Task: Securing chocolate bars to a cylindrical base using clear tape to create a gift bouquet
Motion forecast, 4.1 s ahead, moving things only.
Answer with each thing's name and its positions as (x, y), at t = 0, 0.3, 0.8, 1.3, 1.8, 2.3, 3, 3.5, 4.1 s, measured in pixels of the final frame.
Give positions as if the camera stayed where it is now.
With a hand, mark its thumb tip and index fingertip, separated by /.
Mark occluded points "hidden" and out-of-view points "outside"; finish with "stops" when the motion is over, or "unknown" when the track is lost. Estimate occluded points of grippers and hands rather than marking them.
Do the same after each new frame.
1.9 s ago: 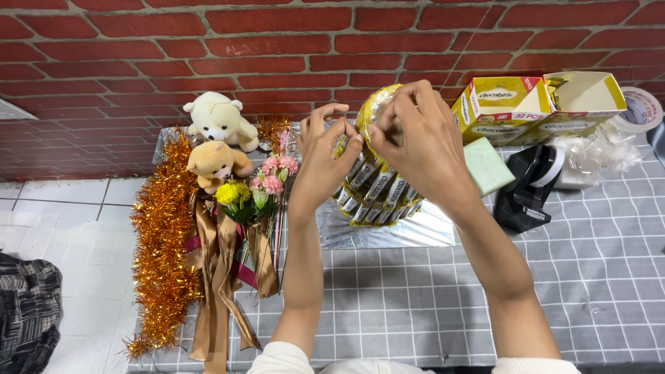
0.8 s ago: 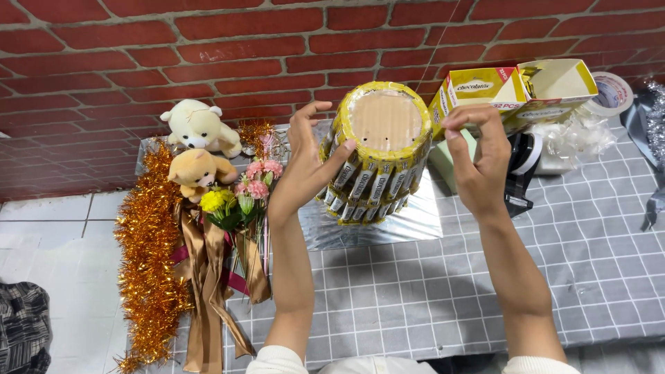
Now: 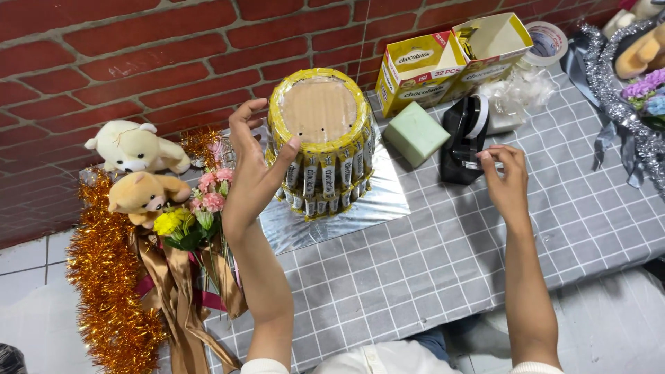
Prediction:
chocolate bar tower on foil base: (323, 158) (324, 156) (323, 155) (322, 157) (320, 157) (314, 159) (298, 163) (301, 164) (307, 161)
black tape dispenser: (464, 140) (465, 139) (464, 140) (463, 141) (462, 141) (435, 155) stops
piece of clear tape: hidden hidden (476, 166) (476, 169) (483, 167) (369, 148) (281, 146) (285, 137) (290, 139)
left hand: (298, 141)/(261, 102) (298, 139)/(260, 101) (297, 138)/(259, 99) (295, 141)/(260, 102) (294, 146)/(261, 107) (293, 160)/(257, 110) (284, 153)/(287, 149) (280, 151)/(281, 156) (285, 153)/(285, 159)
right hand: (484, 154)/(481, 156) (482, 153)/(479, 159) (475, 171)/(471, 178) (473, 173)/(476, 178) (505, 172)/(488, 168) (425, 170)/(380, 144) (338, 161)/(291, 141) (291, 131)/(296, 122) (294, 134)/(303, 137)

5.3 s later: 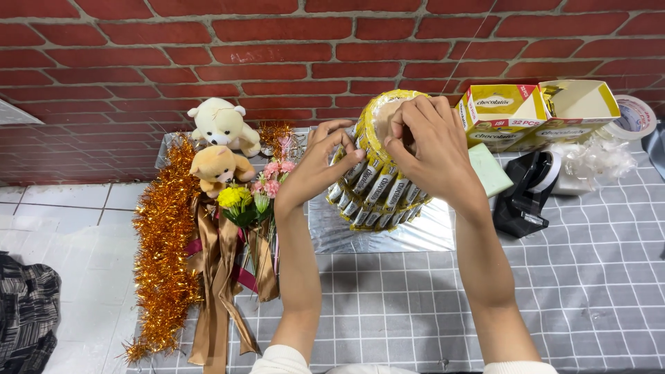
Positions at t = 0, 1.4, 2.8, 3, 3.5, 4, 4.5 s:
chocolate bar tower on foil base: (383, 171) (394, 170) (397, 169) (396, 169) (402, 170) stops
black tape dispenser: (524, 195) (524, 195) (524, 195) (524, 195) (524, 195) (524, 195) (544, 187)
left hand: (366, 154)/(356, 158) (383, 133)/(395, 103) (388, 135)/(386, 89) (383, 140)/(396, 79) (392, 133)/(409, 83) (395, 129)/(407, 79) (396, 123)/(399, 78)
right hand: (391, 144)/(402, 142) (446, 119)/(413, 96) (455, 105)/(410, 84) (521, 136)/(476, 113) (578, 215)/(569, 206) (537, 210)/(535, 213) (536, 223)/(533, 232)

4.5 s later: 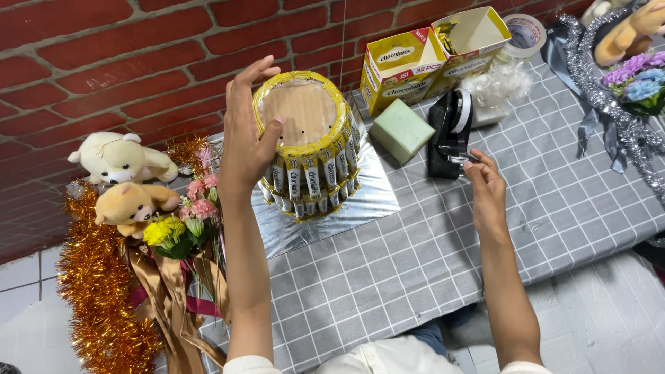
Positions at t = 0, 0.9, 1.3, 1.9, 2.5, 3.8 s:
black tape dispenser: (451, 134) (398, 152) stops
piece of clear tape: (464, 161) (456, 174) (419, 116) (285, 72) (281, 74) (279, 79)
left hand: (281, 114)/(270, 62) (266, 112)/(260, 69) (257, 115)/(245, 74) (268, 120)/(254, 77) (273, 124)/(274, 80) (270, 127)/(279, 86)
right hand: (467, 163)/(466, 172) (462, 173)/(462, 178) (421, 124)/(422, 126) (286, 72)/(289, 71) (286, 70)/(291, 66) (280, 74)/(269, 70)

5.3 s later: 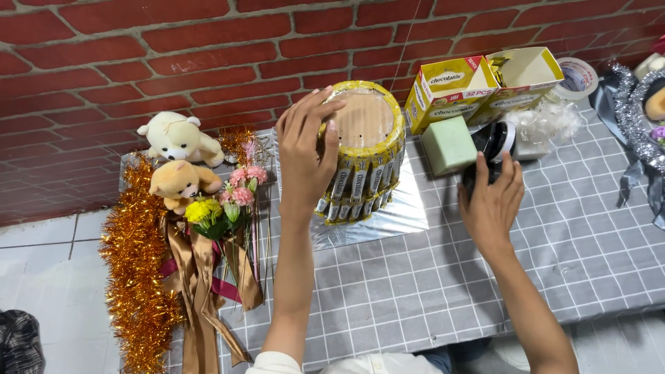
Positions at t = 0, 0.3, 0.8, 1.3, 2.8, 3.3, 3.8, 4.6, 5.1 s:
chocolate bar tower on foil base: (359, 162) (359, 161) (358, 162) (352, 165) (349, 153) (342, 140) (343, 150) (357, 177) (374, 177)
left hand: (329, 122)/(342, 105) (330, 123)/(343, 107) (348, 141)/(363, 132) (344, 149)/(359, 128) (355, 239)/(358, 233) (351, 234)/(357, 228) (341, 255)/(352, 249) (319, 277)/(329, 275) (284, 236)/(303, 239)
right hand: (462, 186)/(481, 157) (473, 191)/(506, 165) (491, 181)/(520, 151) (455, 198)/(453, 187) (401, 230)/(400, 217) (430, 220)/(414, 204) (411, 177)/(393, 172) (425, 226)/(418, 222) (408, 276)/(410, 261)

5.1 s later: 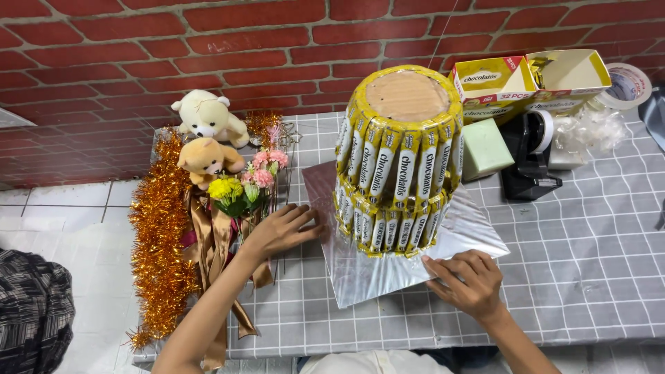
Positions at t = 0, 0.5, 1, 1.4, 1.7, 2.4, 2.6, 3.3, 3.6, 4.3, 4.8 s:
chocolate bar tower on foil base: (398, 171) (396, 163) (391, 170) (386, 167) (386, 169) (397, 173) (403, 173) (385, 164) (378, 148) (376, 138) (375, 146)
left hand: (302, 221)/(321, 226) (342, 264)/(345, 254) (358, 272)/(369, 267) (345, 265)/(361, 262) (339, 265)/(357, 261) (302, 247)/(318, 244) (304, 235)/(308, 233) (290, 198)/(309, 187) (303, 183)/(307, 178) (335, 232)/(331, 202) (338, 203)/(339, 197)
right hand: (422, 274)/(426, 259) (380, 274)/(397, 260) (372, 268)/(384, 265) (444, 226)/(430, 222) (438, 204)/(433, 192) (428, 250)/(427, 237) (423, 271)/(428, 248) (384, 268)/(402, 254) (377, 246)/(391, 232) (374, 232)/(387, 214) (427, 210)/(418, 197)

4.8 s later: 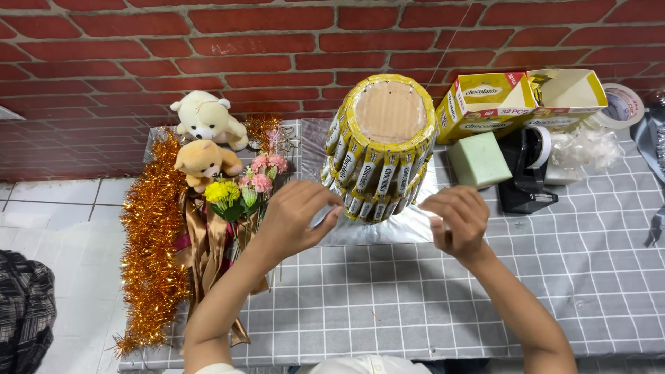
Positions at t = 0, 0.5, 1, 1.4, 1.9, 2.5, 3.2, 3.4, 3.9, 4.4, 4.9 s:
left hand: (341, 212)/(342, 205) (371, 153)/(369, 143) (368, 146)/(363, 142) (366, 124)/(368, 86) (366, 135)/(364, 85) (371, 136)/(366, 88) (345, 124)/(360, 79) (342, 127)/(361, 74) (345, 125)/(359, 76) (345, 128)/(365, 78) (353, 113)/(376, 71)
right hand: (431, 222)/(421, 208) (406, 160)/(389, 139) (401, 162)/(385, 143) (403, 163)/(389, 141) (411, 166)/(390, 139) (406, 89)/(380, 88) (396, 94)/(371, 79) (413, 90)/(376, 85) (464, 106)/(412, 85) (491, 151)/(477, 110) (565, 186)/(552, 182)

